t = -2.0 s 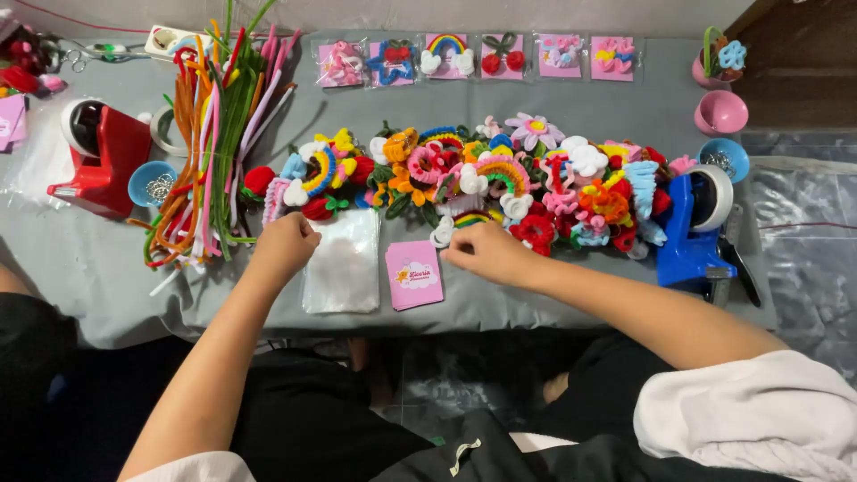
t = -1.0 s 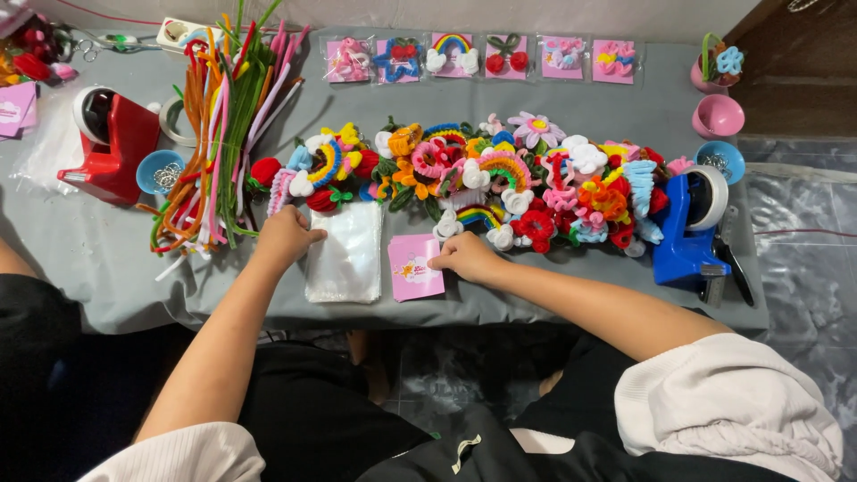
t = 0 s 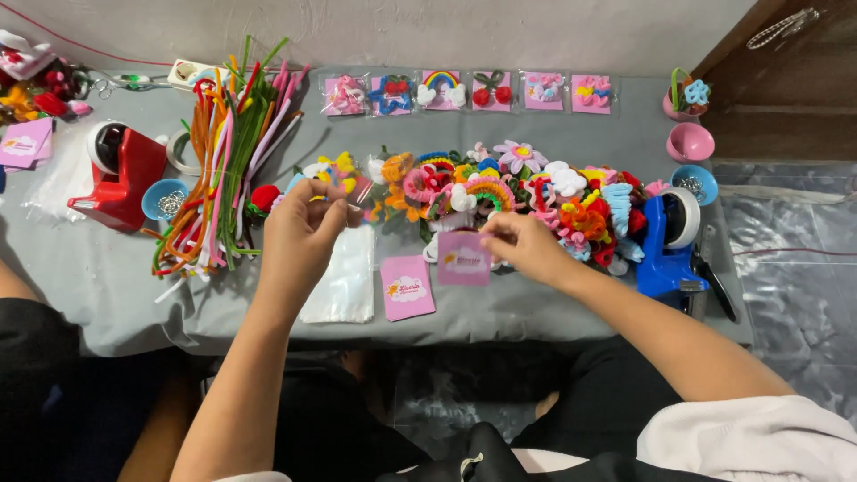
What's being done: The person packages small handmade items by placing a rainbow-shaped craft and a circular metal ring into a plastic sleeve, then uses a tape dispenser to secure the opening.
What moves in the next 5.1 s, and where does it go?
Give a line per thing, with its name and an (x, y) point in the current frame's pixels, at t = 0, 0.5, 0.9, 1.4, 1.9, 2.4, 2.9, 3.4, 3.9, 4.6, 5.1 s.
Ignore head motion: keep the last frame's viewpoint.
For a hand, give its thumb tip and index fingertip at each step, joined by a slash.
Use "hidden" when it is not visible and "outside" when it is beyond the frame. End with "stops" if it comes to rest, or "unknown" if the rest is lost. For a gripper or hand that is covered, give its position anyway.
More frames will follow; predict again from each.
pink printed backing card: (463, 258) (442, 371) (436, 321) (510, 126) (491, 160) (472, 238) (463, 242) (440, 272) (432, 281) (430, 292) (402, 241)
clear plastic sleeve: (341, 198) (338, 199) (351, 199) (431, 207) (456, 219) (464, 240) (461, 265) (443, 280) (437, 283) (436, 284) (405, 228)
left hand: (345, 207)/(347, 201) (323, 201)/(333, 195) (340, 198)/(345, 195) (424, 204)/(431, 198) (438, 216)/(445, 210) (456, 240)/(459, 240) (451, 233)/(456, 235) (444, 271)/(446, 262) (437, 279)/(439, 275) (440, 276)/(444, 271) (406, 229)/(409, 222)
right hand: (486, 242)/(478, 238) (428, 346)/(405, 329) (442, 298)/(420, 293) (558, 142)/(564, 127) (535, 157)/(537, 145) (510, 220)/(497, 214) (490, 233)/(476, 203) (467, 259)/(449, 236) (458, 263)/(442, 250) (457, 274)/(442, 260) (518, 177)/(511, 168)

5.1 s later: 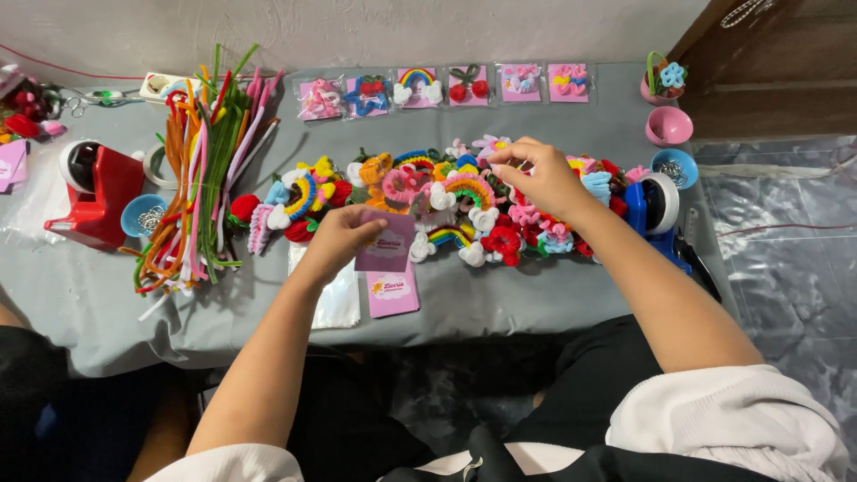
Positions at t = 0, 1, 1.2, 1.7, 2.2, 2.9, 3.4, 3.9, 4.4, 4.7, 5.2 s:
pink printed backing card: (384, 241) (350, 226) (348, 224) (335, 215) (333, 214) (378, 213) (430, 231) (431, 240) (435, 236) (434, 240) (432, 248)
clear plastic sleeve: (387, 228) (351, 212) (349, 210) (336, 202) (334, 201) (378, 200) (431, 220) (436, 228) (438, 224) (439, 228) (439, 235)
pink pipe-cleaner flower keychain: hidden hidden hidden hidden (439, 165) (486, 191) (475, 204) (471, 203) (466, 193) (468, 190) (519, 141)
left hand: (388, 229)/(391, 222) (355, 211)/(355, 206) (350, 208)/(351, 205) (333, 202)/(335, 196) (327, 202)/(333, 193) (374, 201)/(361, 138) (437, 218)/(439, 214) (438, 231)/(439, 226) (439, 216)/(439, 217) (443, 221)/(442, 223) (429, 224)/(403, 163)
right hand: (496, 171)/(489, 161) (462, 200)/(455, 189) (456, 203)/(447, 190) (430, 213)/(414, 185) (419, 167)/(424, 161) (464, 193)/(468, 173) (475, 222)/(465, 182) (475, 219)/(464, 182) (472, 202)/(472, 184) (472, 198)/(473, 181) (527, 144)/(531, 121)

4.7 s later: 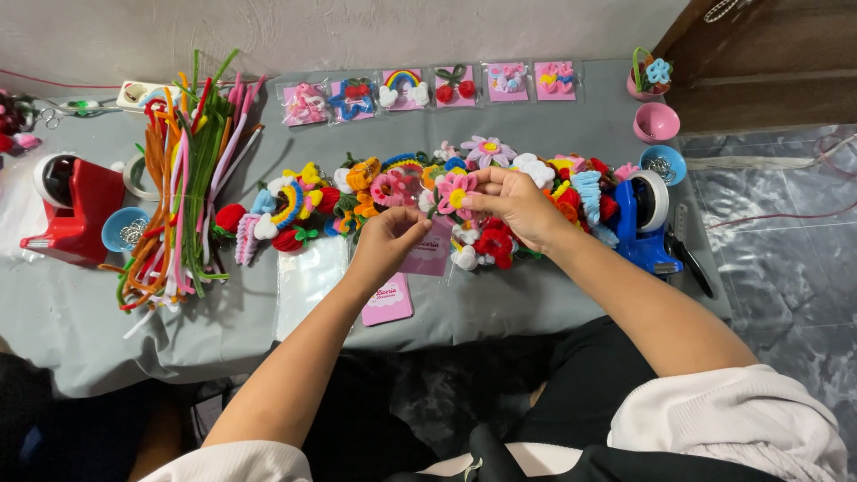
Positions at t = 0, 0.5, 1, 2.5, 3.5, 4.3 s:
pink printed backing card: (424, 246) (422, 255) (419, 249) (427, 268) (424, 280) (427, 215)
clear plastic sleeve: (428, 234) (429, 242) (426, 238) (435, 257) (434, 265) (442, 211)
pink pipe-cleaner flower keychain: (457, 195) (506, 144) (506, 162) (468, 212) (455, 240) (469, 191)
left hand: (433, 228)/(432, 229) (418, 231)/(390, 170) (418, 231)/(402, 173) (433, 239)/(437, 208) (429, 229)/(447, 226) (388, 213)/(397, 202)
right hand: (461, 203)/(462, 186) (515, 148)/(518, 124) (511, 169)/(515, 135) (479, 214)/(468, 186) (462, 239)/(460, 225) (482, 190)/(485, 186)

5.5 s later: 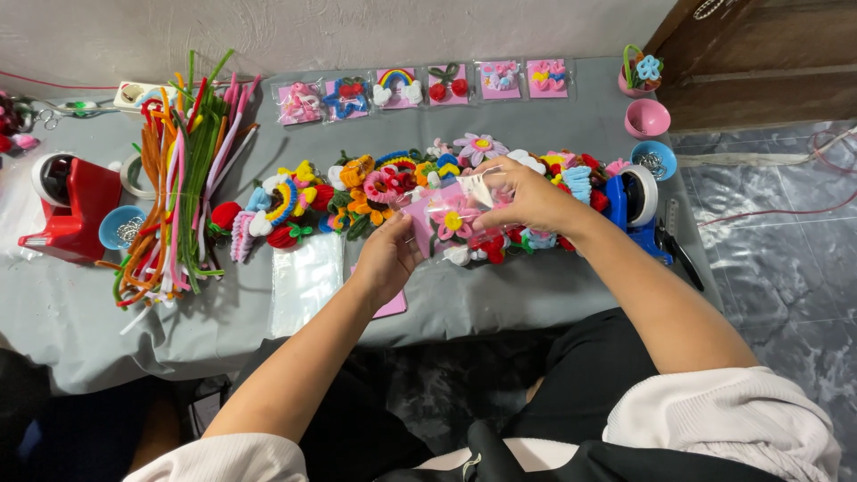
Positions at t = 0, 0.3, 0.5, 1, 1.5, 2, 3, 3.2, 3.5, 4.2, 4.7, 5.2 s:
clear plastic sleeve: (454, 213) (454, 214) (457, 219) (449, 212) (444, 193) (442, 216) (431, 213) stops
pink pipe-cleaner flower keychain: (453, 220) (454, 215) (457, 205) (438, 208) (436, 199) (434, 232) (423, 226) stops
left hand: (409, 216)/(420, 207) (408, 217)/(421, 212) (416, 221)/(428, 218) (429, 223)/(424, 204) (393, 201)/(409, 197) (428, 208)/(425, 192) (393, 195)/(402, 199) (393, 193)/(401, 196) (398, 196)/(406, 197) (401, 202)/(407, 191) (401, 195)/(404, 186) (397, 192)/(404, 196)
right hand: (472, 230)/(469, 206) (472, 221)/(474, 209) (471, 207)/(479, 200) (487, 168)/(481, 184) (482, 185)/(485, 174) (472, 207)/(471, 159) (455, 210)/(456, 198) (460, 197)/(456, 195) (463, 190)/(458, 197) (489, 165)/(462, 199) (463, 186)/(462, 177) (468, 180)/(464, 171)

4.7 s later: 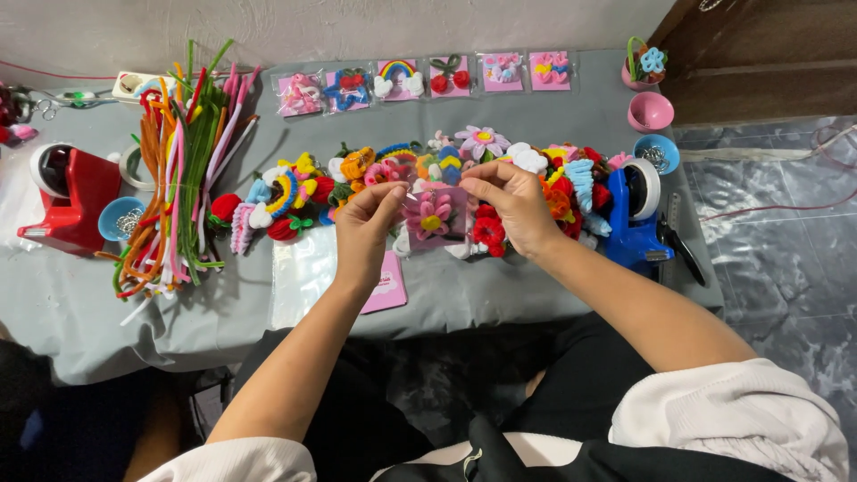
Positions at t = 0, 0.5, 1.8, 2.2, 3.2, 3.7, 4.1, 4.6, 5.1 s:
pink printed backing card: (435, 217) (431, 219) (430, 221) (456, 227) (451, 219) (459, 211) (448, 219) (443, 217) (434, 206)
clear plastic sleeve: (435, 206) (432, 209) (430, 218) (455, 224) (451, 219) (459, 211) (448, 219) (443, 214) (435, 192)
pink pipe-cleaner flower keychain: (430, 220) (424, 222) (425, 224) (445, 220) (445, 213) (454, 203) (442, 211) (436, 212) (430, 203)
left hand: (401, 189)/(404, 180) (396, 186)/(404, 190) (397, 187)/(402, 196) (427, 211)/(415, 188) (452, 224)/(436, 208) (457, 225)/(447, 190) (434, 211)/(425, 187) (422, 215)/(415, 186) (412, 190)/(383, 167)
right hand: (463, 179)/(463, 171) (469, 174)/(465, 165) (470, 183)/(466, 188) (482, 176)/(478, 180) (480, 193)/(479, 195) (471, 194)/(469, 186) (460, 210)/(432, 211) (430, 255)/(454, 205) (459, 216)/(468, 180)

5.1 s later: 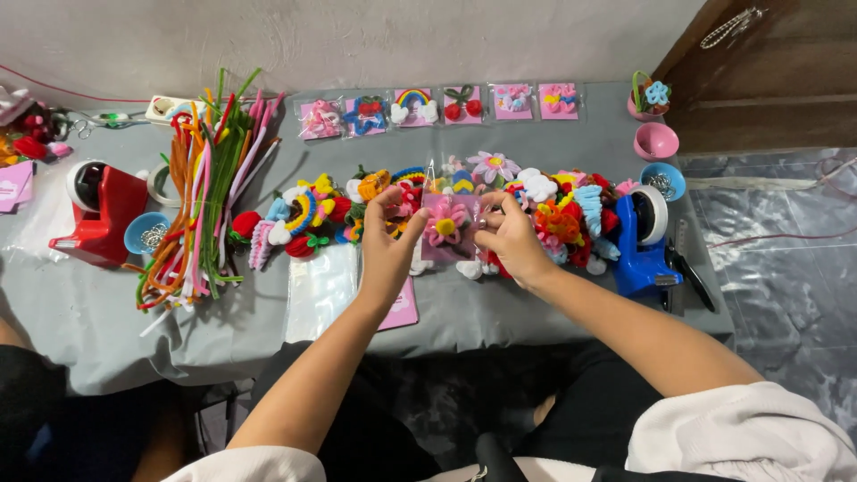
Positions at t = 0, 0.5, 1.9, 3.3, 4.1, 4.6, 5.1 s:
pink printed backing card: (449, 228) (448, 239) (440, 224) (467, 246) (470, 260) (457, 236) (441, 228)
clear plastic sleeve: (450, 214) (451, 226) (440, 217) (467, 247) (470, 260) (457, 236) (441, 228)
pink pipe-cleaner flower keychain: (445, 225) (445, 237) (436, 228) (454, 235) (465, 257) hidden hidden
left hand: (429, 212)/(401, 190) (434, 214)/(427, 204) (410, 195)/(416, 201) (455, 250)/(460, 227) (476, 257)/(473, 240) (438, 224)/(445, 227) (425, 216)/(432, 219)
right hand: (472, 238)/(481, 203) (487, 200)/(480, 201) (480, 193)/(477, 183) (482, 215)/(467, 181) (479, 264)/(496, 256) (482, 232)/(474, 206) (651, 212)/(656, 200)

